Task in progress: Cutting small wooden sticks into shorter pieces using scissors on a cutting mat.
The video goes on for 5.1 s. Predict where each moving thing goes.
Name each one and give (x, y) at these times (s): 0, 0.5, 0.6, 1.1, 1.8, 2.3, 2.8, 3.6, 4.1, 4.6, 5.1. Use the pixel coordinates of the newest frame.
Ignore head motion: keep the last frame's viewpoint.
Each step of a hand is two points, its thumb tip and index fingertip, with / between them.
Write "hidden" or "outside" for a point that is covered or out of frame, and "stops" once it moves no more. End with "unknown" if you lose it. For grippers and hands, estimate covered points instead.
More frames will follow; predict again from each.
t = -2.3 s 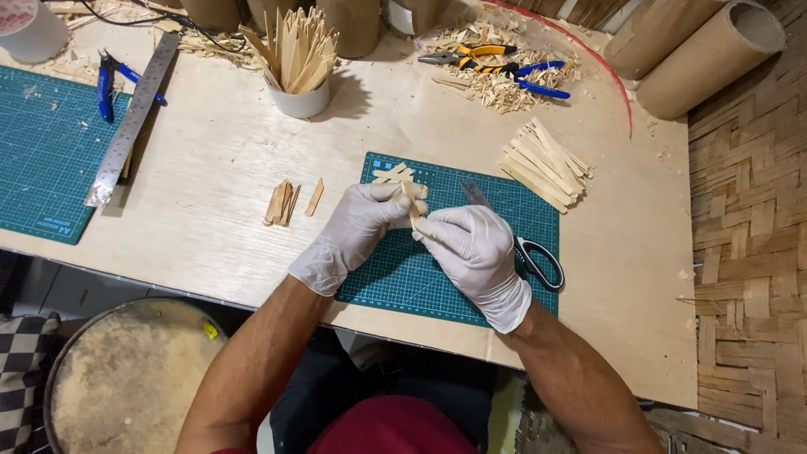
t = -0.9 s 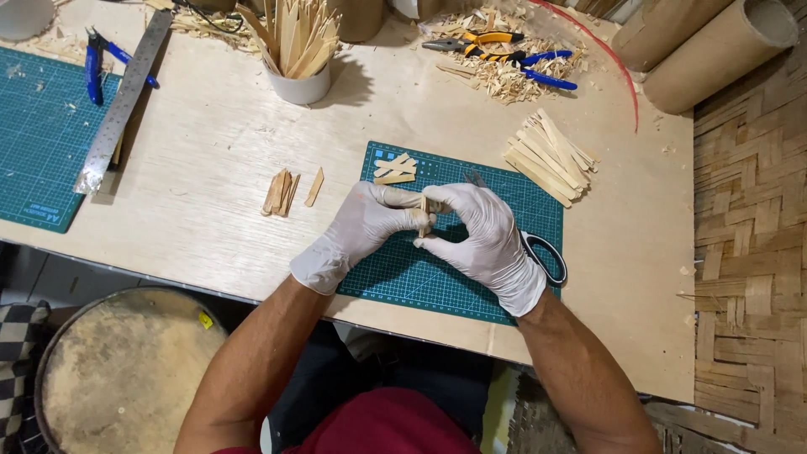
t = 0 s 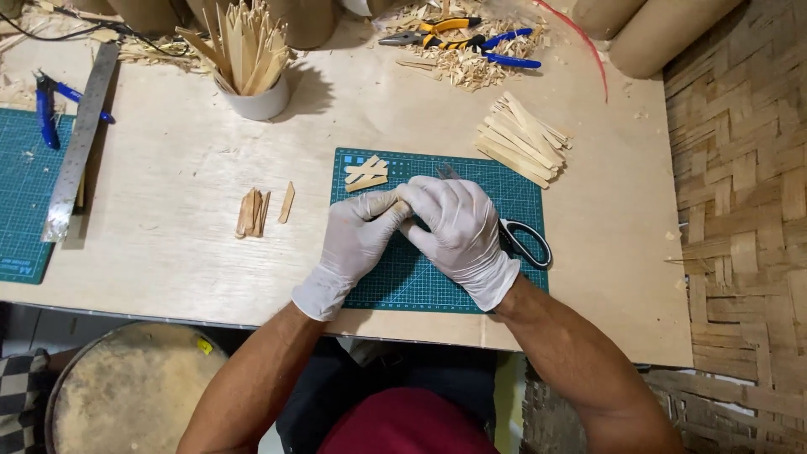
short wooden stick: (402, 202) (403, 197) (405, 206) (406, 205) (380, 190) (393, 185) (393, 207) (371, 215) (364, 212) (365, 210) (373, 216)
left hand: (416, 206)/(411, 192) (418, 201)/(413, 187) (420, 201)/(419, 190) (418, 206)/(416, 196) (401, 185)/(392, 177) (409, 188)/(402, 177) (401, 210)/(398, 196) (374, 220)/(377, 210) (370, 216)/(369, 207) (372, 211)/(378, 211) (382, 218)/(383, 211)
right hand: (402, 212)/(398, 188) (402, 202)/(412, 193) (403, 206)/(415, 198) (404, 203)/(408, 198) (398, 213)/(410, 195) (398, 202)/(400, 198) (394, 218)/(396, 208) (456, 207)/(465, 200) (491, 223)/(497, 214) (460, 226)/(459, 213) (388, 197)/(381, 188)

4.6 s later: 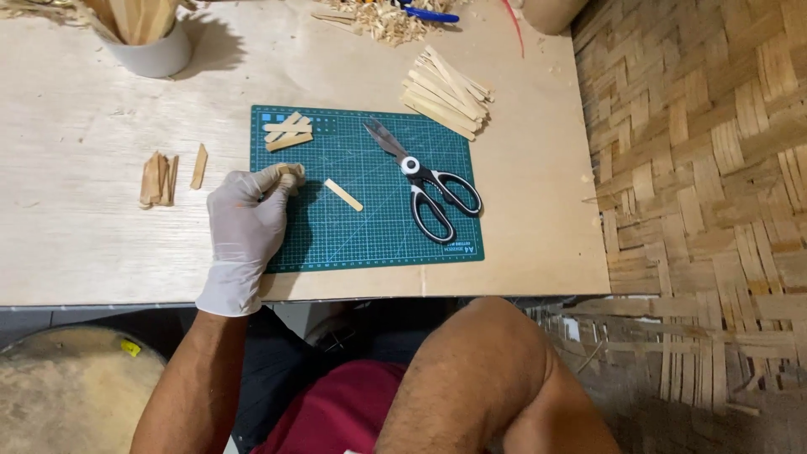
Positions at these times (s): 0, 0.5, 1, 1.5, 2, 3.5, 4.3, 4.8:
black and white scissors: (420, 175) (420, 175) (420, 175) (420, 175) (420, 175) (411, 210) (410, 219) (404, 218)
short wooden stick: (291, 173) (301, 179) (296, 178) (350, 169) (339, 145) (344, 168) (349, 179) (357, 191)
left hand: (299, 173)/(306, 173) (312, 181)/(311, 173) (305, 179)/(303, 165) (357, 179)/(363, 149) (344, 151)/(350, 139) (347, 161)/(361, 178) (359, 177)/(369, 195) (369, 185)/(374, 202)
right hand: (388, 175)/(385, 161) (311, 151)/(302, 141) (295, 169)/(289, 167) (352, 154)/(350, 149) (430, 184)/(427, 173) (408, 239)/(421, 212) (414, 235)/(430, 223) (407, 238)/(425, 224)

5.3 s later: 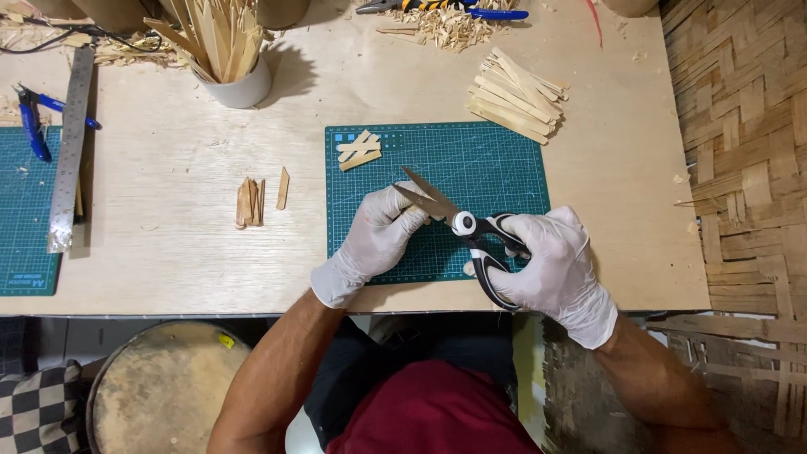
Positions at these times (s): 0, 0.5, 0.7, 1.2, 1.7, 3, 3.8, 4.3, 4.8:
black and white scissors: (473, 232) (475, 229) (474, 230) (473, 228) (476, 228) (493, 207) stops
short wooden stick: (424, 208) (429, 210) (428, 210) (428, 210) (427, 208) (407, 181) (470, 138) (425, 200) (425, 196)
left hand: (433, 204)/(440, 215) (441, 205)/(451, 220) (441, 205)/(447, 221) (442, 206)/(449, 222) (436, 202)/(439, 220) (410, 170)/(414, 162) (401, 194)/(394, 183) (407, 191)/(405, 190) (412, 186)/(408, 180)
right hand: (476, 251)/(497, 238) (474, 251)/(491, 229) (471, 251)/(490, 231) (475, 253)/(490, 228) (474, 248)/(496, 234) (399, 209)/(402, 159) (468, 165)/(472, 108) (428, 229)/(416, 172) (426, 218)/(421, 166)

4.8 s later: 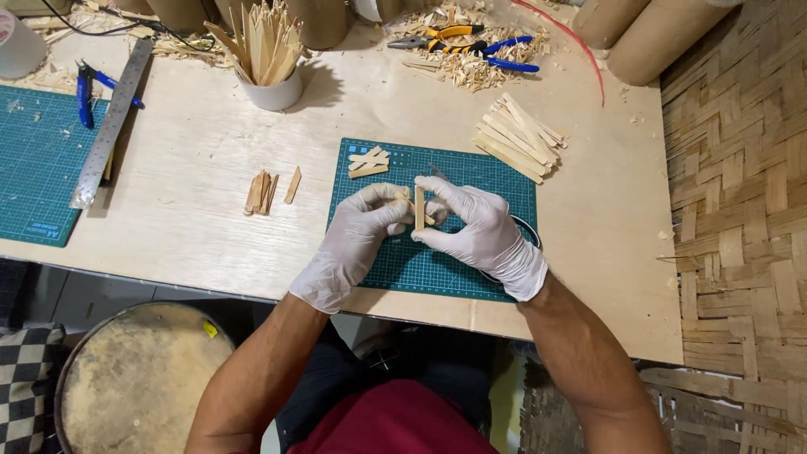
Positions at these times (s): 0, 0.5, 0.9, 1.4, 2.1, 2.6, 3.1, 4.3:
short wooden stick: (420, 208) (419, 225) (416, 223) (416, 213) (412, 218) (412, 219) (412, 208) (419, 224)
left hand: (411, 200)/(409, 195) (421, 211)/(425, 195) (418, 218)/(426, 196) (416, 204)/(409, 184) (418, 209)/(414, 188) (418, 209)/(421, 198) (428, 213)/(421, 194) (429, 230)/(431, 224)
right hand: (419, 229)/(420, 179) (411, 254)/(413, 191) (408, 245)/(414, 189) (408, 239)/(414, 183) (405, 242)/(407, 184) (403, 243)/(407, 188) (408, 217)/(406, 182) (404, 228)/(406, 208)

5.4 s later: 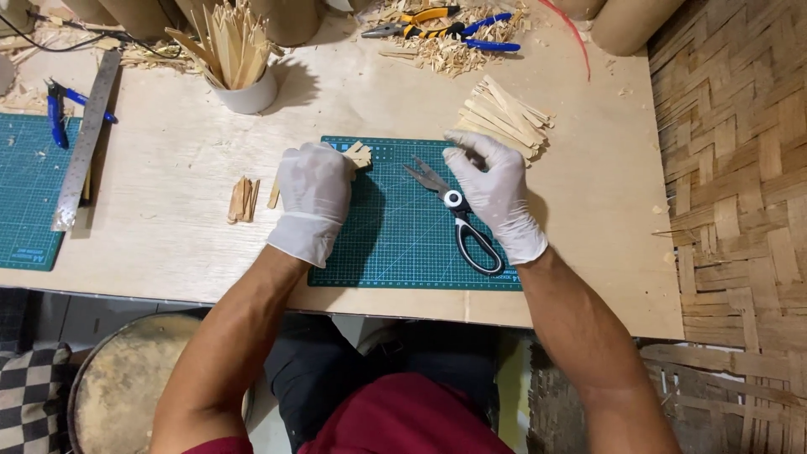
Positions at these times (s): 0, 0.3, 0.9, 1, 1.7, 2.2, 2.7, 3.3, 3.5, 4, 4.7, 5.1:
short wooden stick: hidden hidden (402, 194) (401, 192) (398, 201) (396, 202) (398, 199) (439, 167) (433, 170) (403, 147) (393, 132) (412, 162)
long wooden craft stick: hidden hidden hidden hidden hidden hidden hidden hidden hidden hidden (467, 141) (410, 124)
left hand: (347, 161)/(336, 174) (343, 164)/(333, 170) (406, 204)/(402, 195) (406, 201)/(403, 192) (400, 206)/(399, 198) (395, 210)/(397, 203) (399, 208)/(396, 201) (351, 159)/(335, 167) (421, 180)/(408, 159) (415, 143)/(411, 132) (406, 125)/(396, 114) (414, 151)/(406, 135)
right hand: (442, 151)/(445, 133) (437, 158)/(436, 142) (403, 194)/(407, 172) (400, 197)/(404, 175) (395, 205)/(393, 192) (388, 206)/(384, 192) (391, 206)/(392, 188) (440, 152)/(449, 136) (438, 157)/(442, 146) (517, 119)/(519, 112) (464, 140)/(463, 130) (411, 155)/(415, 145)

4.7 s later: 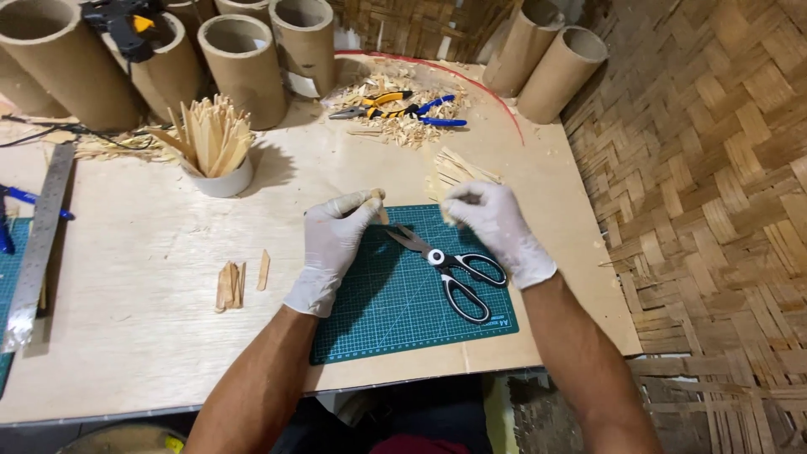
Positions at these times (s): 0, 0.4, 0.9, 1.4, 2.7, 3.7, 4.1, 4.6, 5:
short wooden stick: (381, 207) (398, 230) (400, 234) (388, 220) (386, 255) (387, 274) (398, 292) (395, 289) (389, 293)
long wooden craft stick: (446, 208) (392, 197) (388, 205) (372, 194) (389, 245) (393, 251) (400, 260) (397, 260) (392, 265)
left hand: (393, 200)/(381, 190) (398, 220)/(389, 206) (403, 228)/(395, 208) (393, 210)/(386, 208) (393, 260)/(386, 246) (395, 270)/(391, 257) (405, 290)/(404, 274) (404, 286)/(407, 278) (397, 291)/(401, 279)
right hand: (444, 208)/(441, 199) (397, 224)/(397, 214) (393, 225)/(400, 219) (391, 239)/(394, 223) (388, 259)/(387, 236) (392, 259)/(394, 259) (397, 272)/(399, 265) (391, 279)/(397, 272) (454, 296)/(465, 271)

